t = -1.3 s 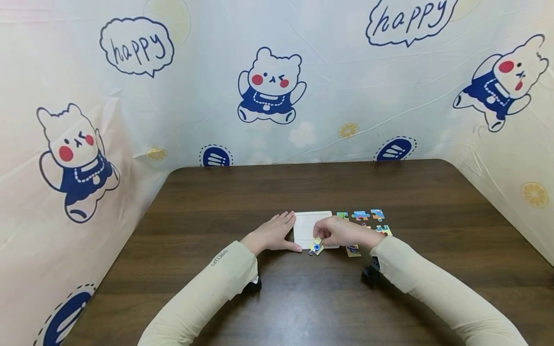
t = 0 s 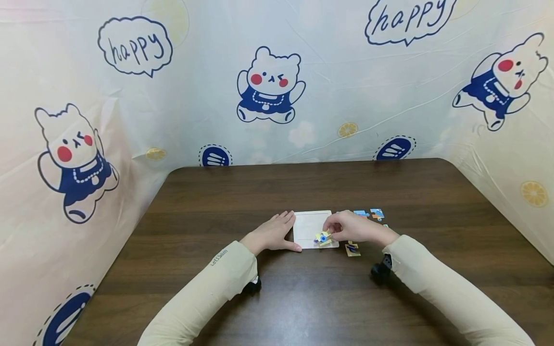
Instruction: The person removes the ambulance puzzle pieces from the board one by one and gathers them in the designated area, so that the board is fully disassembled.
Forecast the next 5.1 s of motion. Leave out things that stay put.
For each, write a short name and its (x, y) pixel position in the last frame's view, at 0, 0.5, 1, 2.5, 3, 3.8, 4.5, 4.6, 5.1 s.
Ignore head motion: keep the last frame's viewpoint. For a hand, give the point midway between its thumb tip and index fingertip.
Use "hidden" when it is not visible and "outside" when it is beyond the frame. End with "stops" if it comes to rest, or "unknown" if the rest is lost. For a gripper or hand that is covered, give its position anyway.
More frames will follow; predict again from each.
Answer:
yellow and blue edge puzzle piece: (322, 238) (336, 236) (351, 235) (371, 249) stops
right hand: (320, 236) (334, 235) (350, 235) (369, 246) (367, 243) (358, 235) (343, 230) (338, 231) (325, 234)

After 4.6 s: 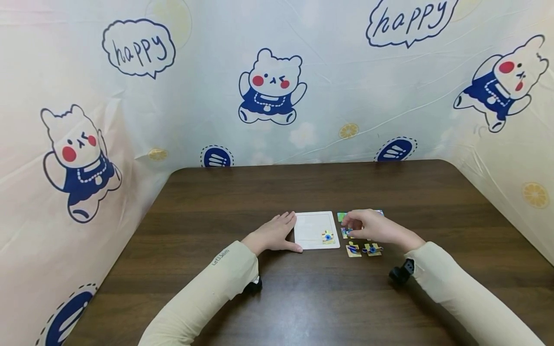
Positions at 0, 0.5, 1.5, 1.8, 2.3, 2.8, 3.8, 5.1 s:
right hand: (339, 231) (325, 235) (319, 239) (319, 240) (318, 238) (319, 235) (320, 232) (331, 228)

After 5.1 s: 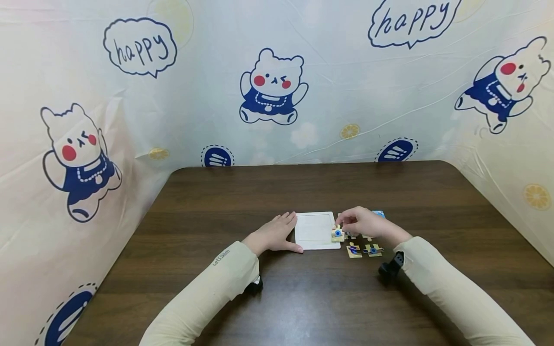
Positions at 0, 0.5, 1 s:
yellow corner puzzle piece with blue wheel: (338, 234) (350, 234) (364, 236)
right hand: (332, 228) (344, 228) (358, 229)

